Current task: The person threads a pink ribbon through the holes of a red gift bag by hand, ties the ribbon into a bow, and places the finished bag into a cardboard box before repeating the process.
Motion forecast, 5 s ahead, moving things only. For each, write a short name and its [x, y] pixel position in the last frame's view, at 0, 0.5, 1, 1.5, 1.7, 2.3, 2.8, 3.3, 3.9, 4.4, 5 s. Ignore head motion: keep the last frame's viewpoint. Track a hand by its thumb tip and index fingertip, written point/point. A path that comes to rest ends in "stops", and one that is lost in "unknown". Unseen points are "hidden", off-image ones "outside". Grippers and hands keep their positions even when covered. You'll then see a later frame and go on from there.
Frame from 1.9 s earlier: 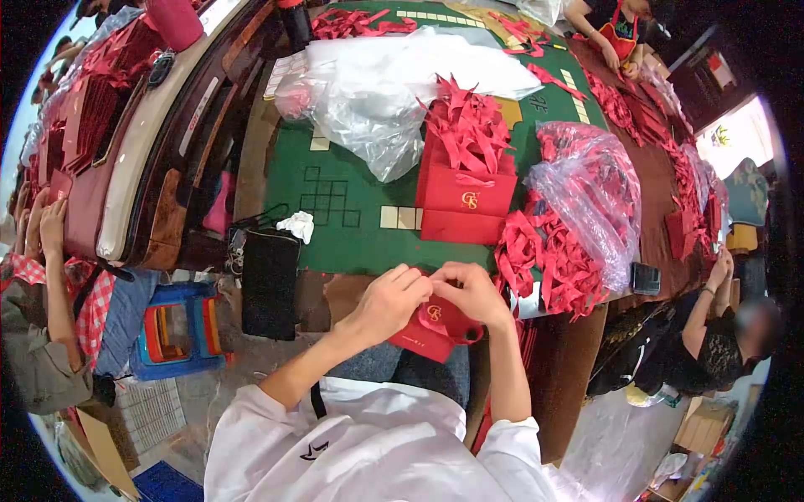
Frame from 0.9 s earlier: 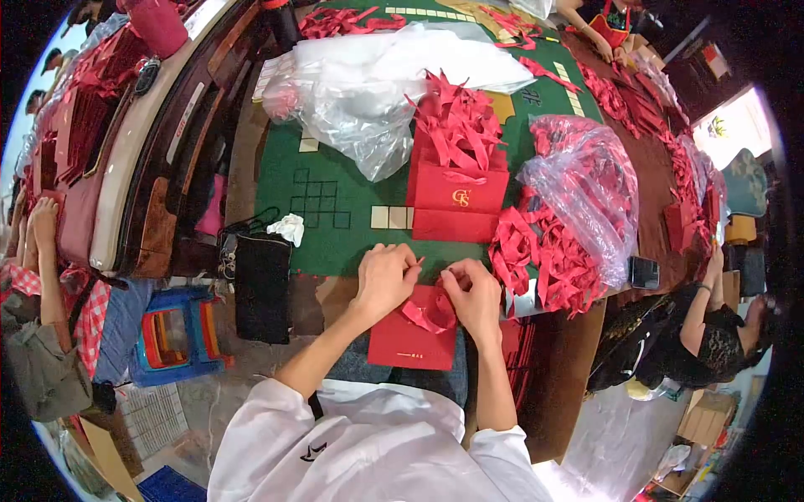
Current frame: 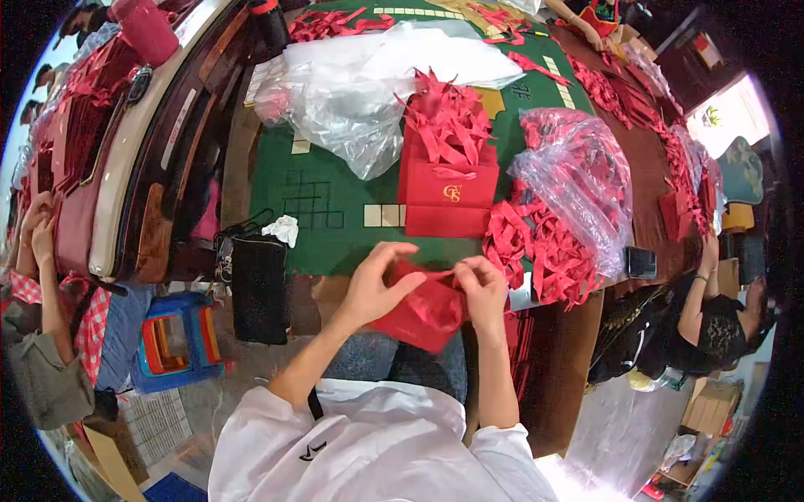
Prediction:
red paper gift bag: [417, 307] [429, 296] [418, 312] [372, 279] [390, 300] [408, 314] [409, 313] [406, 310] [408, 314] [410, 315] [414, 316]
pink ribbon: [436, 299] [451, 291] [473, 263] [416, 235] [427, 250] [424, 250] [423, 254] [422, 255] [409, 254] [417, 256] [423, 255]
pink ribbon: hidden hidden hidden hidden [486, 284] [467, 279] [463, 279] [463, 278] [462, 278] [441, 286] [439, 293]
left hand: [419, 282]/[412, 248] [413, 323]/[397, 259] [400, 331]/[400, 303] [357, 304]/[362, 273] [395, 346]/[418, 309] [414, 302]/[419, 268] [419, 297]/[423, 280] [421, 297]/[430, 289] [410, 288]/[415, 277] [418, 297]/[423, 292] [423, 300]/[427, 298]
right hand: [459, 264]/[457, 268] [494, 254]/[487, 264] [506, 237]/[500, 242] [489, 297]/[484, 291] [481, 309]/[481, 300] [442, 305]/[446, 299] [434, 299]/[441, 298] [433, 297]/[441, 296] [428, 298]/[434, 294] [441, 284]/[444, 283] [435, 292]/[430, 288]

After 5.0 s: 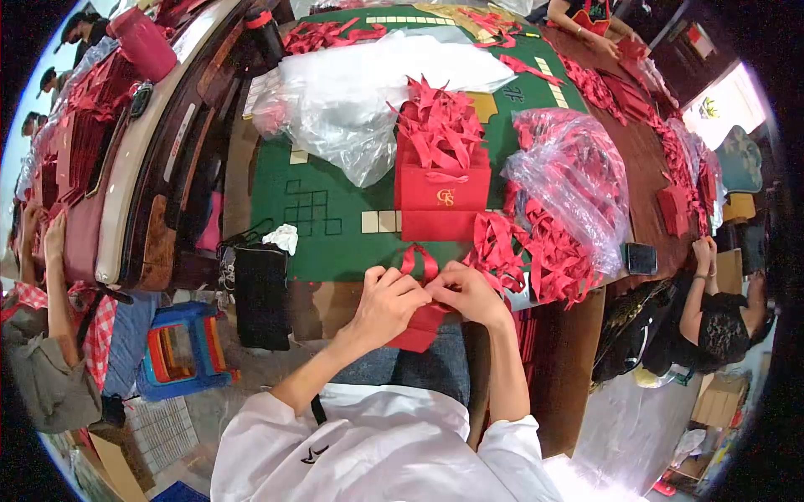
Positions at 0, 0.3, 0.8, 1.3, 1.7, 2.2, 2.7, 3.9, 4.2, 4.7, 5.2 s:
red paper gift bag: [412, 319] [412, 318] [400, 304] [389, 310] [386, 321] [397, 317] [386, 318] [394, 321] stops
pink ribbon: [418, 259] [412, 257] [408, 246] [396, 247] [396, 246] [398, 248] [400, 249] [403, 252] [404, 263] [385, 264] [400, 259]
pink ribbon: [436, 295] [436, 286] [437, 277] [426, 271] [427, 282] [422, 287] [390, 318] [393, 319] [389, 321] [399, 304] [402, 306]
left hand: [420, 303]/[424, 301] [430, 304]/[425, 297] [414, 274]/[407, 266] [396, 255]/[404, 277] [413, 290]/[412, 289] [410, 296]/[410, 292] [371, 296]/[372, 271] [392, 297]/[381, 286] [395, 309]/[389, 302] [387, 296]/[377, 290] [393, 278]/[386, 269]
right hand: [432, 294]/[428, 291] [436, 259]/[436, 254] [462, 278]/[464, 267] [406, 308]/[395, 303] [400, 325]/[388, 319] [439, 277]/[447, 276] [393, 301]/[397, 292] [405, 289]/[406, 281] [401, 293]/[396, 293] [406, 259]/[404, 260] [430, 270]/[445, 276]

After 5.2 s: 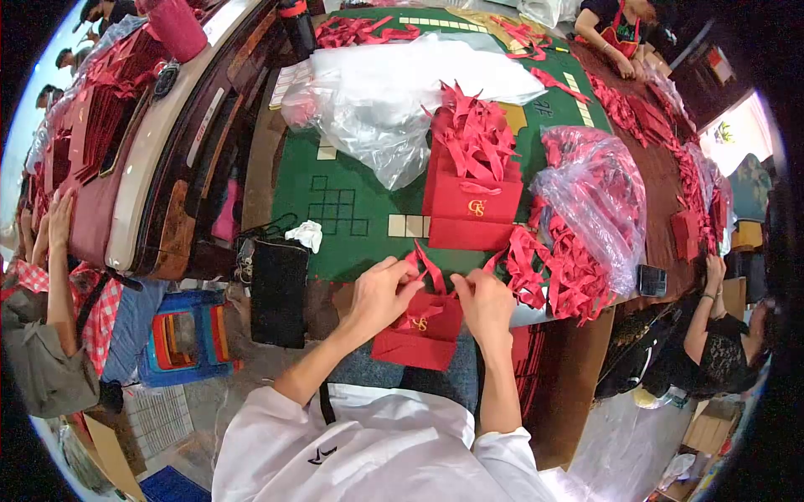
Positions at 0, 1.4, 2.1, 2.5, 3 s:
red paper gift bag: [418, 329] [418, 327] [423, 315] [422, 330] [459, 215]
pink ribbon: [427, 266] [428, 258] [438, 260] [456, 260] [467, 165]
pink ribbon: [425, 312] [426, 302] [432, 301] [456, 279] [466, 181]
left hand: [419, 285]/[412, 275] [430, 284]/[424, 278] [413, 331]/[412, 272] [405, 341]/[399, 286] [445, 234]/[429, 187]
right hand: [455, 279]/[469, 286] [437, 284]/[437, 274] [463, 260]/[459, 261] [482, 230]/[478, 230] [487, 293]/[488, 284]

